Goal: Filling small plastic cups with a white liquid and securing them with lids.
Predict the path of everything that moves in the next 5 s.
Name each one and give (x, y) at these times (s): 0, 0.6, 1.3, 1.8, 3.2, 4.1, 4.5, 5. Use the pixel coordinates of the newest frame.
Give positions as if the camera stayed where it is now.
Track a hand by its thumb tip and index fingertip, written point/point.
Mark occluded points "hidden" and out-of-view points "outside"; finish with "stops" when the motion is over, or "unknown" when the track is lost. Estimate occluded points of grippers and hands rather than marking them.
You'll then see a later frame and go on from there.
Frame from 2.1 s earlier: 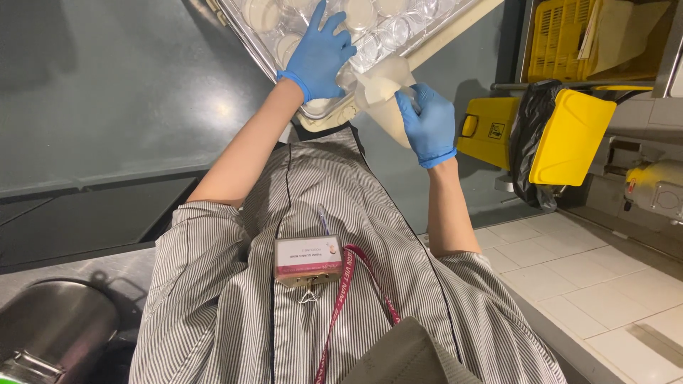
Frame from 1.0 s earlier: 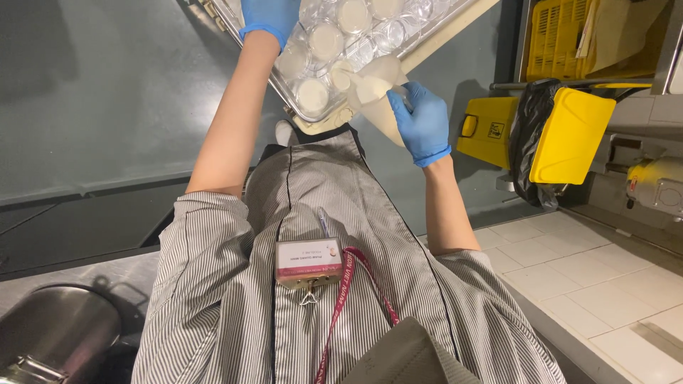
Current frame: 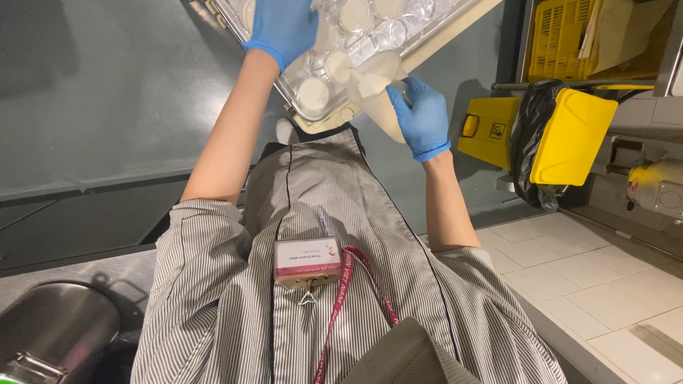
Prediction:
translucent plastic measuring jug: (380, 93) (377, 90) (395, 97) (424, 94) (440, 93) (422, 84) (428, 82) (438, 87)
left hand: (313, 13)/(311, 7) (332, 80)/(343, 47) (337, 86)/(346, 47) (344, 93)/(352, 58) (347, 32)/outside (352, 41)/(376, 19) (351, 27)/(371, 5) (354, 8)/(329, 1)
right hand: (389, 90)/(401, 83) (384, 86)/(395, 85) (422, 101)/(420, 114) (452, 101)/(445, 111) (465, 106)/(458, 112) (442, 87)/(442, 98) (448, 85)/(446, 93) (461, 94)/(456, 107)

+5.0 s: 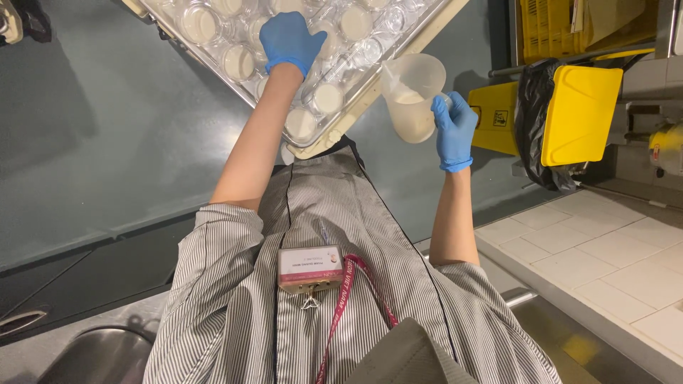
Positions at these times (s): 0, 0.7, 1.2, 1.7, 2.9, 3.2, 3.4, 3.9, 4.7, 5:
translucent plastic measuring jug: (413, 95) (419, 99) (418, 99) (416, 99) (380, 87) (380, 85) (380, 85) (381, 82) (386, 84) (405, 79)
left hand: (324, 34)/(300, 32) (323, 34)/(303, 34) (321, 43)/(311, 39) (325, 44)/(317, 43) (328, 50)/(321, 49) (330, 46)/(316, 46) (327, 43)/(312, 44) (324, 41)/(308, 42) (324, 13)/(313, 9) (346, 11)/outside
right hand: (436, 98)/(434, 111) (442, 102)/(439, 116) (440, 102)/(439, 115) (438, 102)/(436, 115) (383, 78)/(397, 81) (382, 75)/(397, 80) (383, 74)/(397, 80) (381, 73)/(394, 77) (399, 77)/(409, 74) (428, 80)/(429, 91)

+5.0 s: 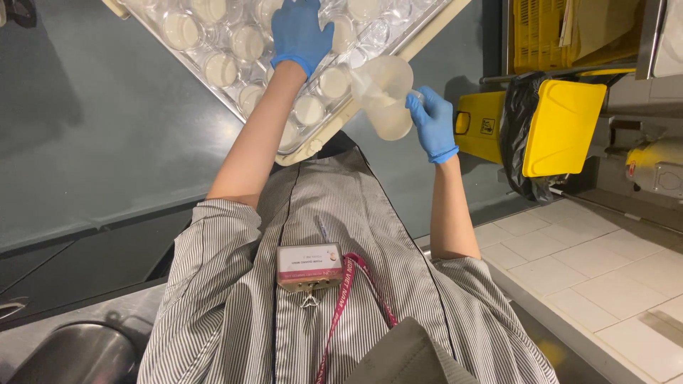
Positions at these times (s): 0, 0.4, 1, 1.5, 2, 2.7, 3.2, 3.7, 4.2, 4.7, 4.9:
translucent plastic measuring jug: (385, 95) (414, 75) (415, 70) (418, 70) (416, 69) (410, 72) (403, 72) (392, 65) stops
left hand: (330, 23)/(316, 6) (332, 28)/(320, 15) (337, 29)/(317, 14) (336, 28)/(323, 15) (337, 25)/(332, 16) (340, 28)/(338, 20) (343, 30)/(339, 22) (342, 31)/(339, 22) (343, 32)/(339, 21) (338, 28)/(329, 21) (337, 28)/(327, 21)
right hand: (407, 98)/(408, 107) (433, 79)/(435, 85) (435, 73)/(437, 81) (439, 71)/(439, 82) (439, 69)/(438, 79) (432, 71)/(435, 81) (423, 68)/(428, 71) (395, 63)/(412, 64) stops

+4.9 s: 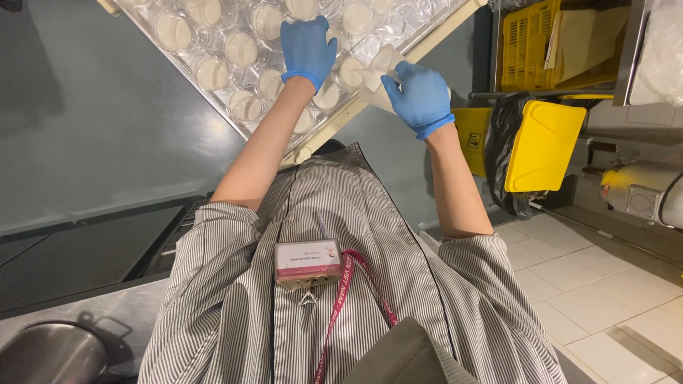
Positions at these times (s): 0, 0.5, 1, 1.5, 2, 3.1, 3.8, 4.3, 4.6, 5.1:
translucent plastic measuring jug: (384, 80) (392, 76) (401, 72) (399, 69) (397, 94) (162, 284) outside outside outside outside
left hand: (334, 40)/(324, 32) (330, 37)/(318, 29) (327, 31)/(316, 26) (323, 24)/(316, 24) (284, 40)/(282, 58) (225, 287)/(220, 292) outside outside outside outside
right hand: (384, 78)/(400, 82) (377, 80)/(390, 80) (370, 83)/(384, 82) (371, 83)/(383, 80) (425, 84)/(424, 96) (230, 283)/(217, 274) outside outside outside outside

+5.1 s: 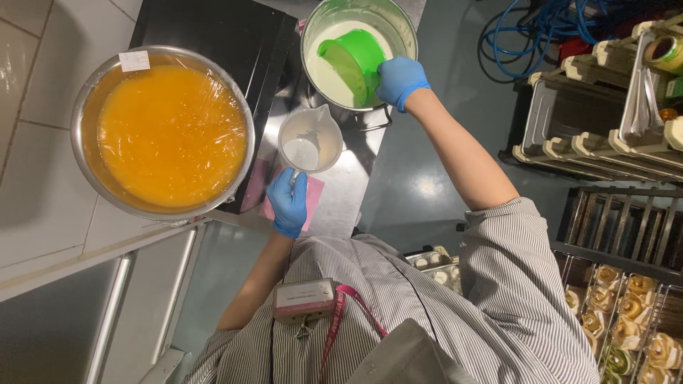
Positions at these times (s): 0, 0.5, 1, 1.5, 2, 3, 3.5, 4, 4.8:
translucent plastic measuring jug: (311, 141) (307, 130) (315, 82) (337, 59) (336, 54) (341, 47) (326, 54) (306, 101) (344, 181)
green plastic scoop: (353, 64) (351, 50) (386, 11) (395, 3) outside outside outside (364, 36) (348, 100)
left hand: (301, 174)/(298, 185) (302, 165)/(300, 175) (315, 108)/(306, 120) (337, 83)/(325, 98) (330, 80)/(322, 100) (331, 72)/(323, 97) (310, 86)/(311, 106) (294, 129)/(298, 146) (331, 200)/(323, 211)
right hand: (382, 88)/(384, 79) (391, 80)/(391, 80) (442, 47)/(442, 41) (463, 31)/(472, 14) (468, 27)/(480, 6) (456, 55)/(466, 36) (462, 43)/(461, 36) (399, 78)/(400, 81) (372, 204)/(371, 202)

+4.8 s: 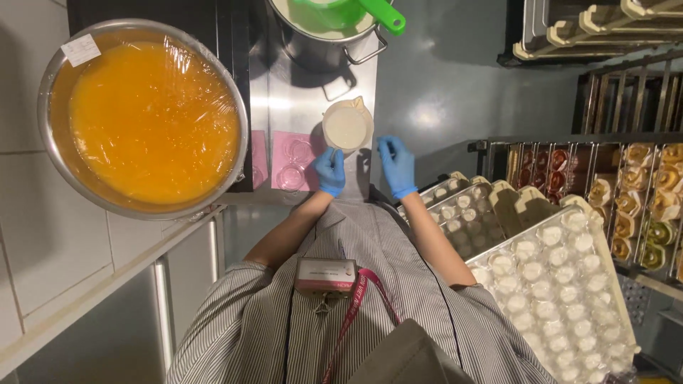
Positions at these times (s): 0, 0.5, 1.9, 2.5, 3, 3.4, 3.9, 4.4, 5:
translucent plastic measuring jug: (347, 126) (356, 149) (415, 222) (422, 226) (475, 336) outside outside stops
pink cleaning cloth: (296, 161) (296, 161) (307, 100) (313, 139) (307, 128) stops
left hand: (339, 150)/(333, 163) (351, 187)/(349, 180) (334, 102)/(327, 79) (337, 159)/(336, 134) (390, 178)/(397, 163) (467, 250)/(472, 239) (422, 209)/(421, 204) (391, 195)/(389, 189) (397, 194)/(395, 188)
right hand: (383, 141)/(380, 140) (356, 178)/(355, 177) (433, 252)/(428, 243) (443, 254)/(440, 242) (485, 379)/(484, 362) outside outside outside outside

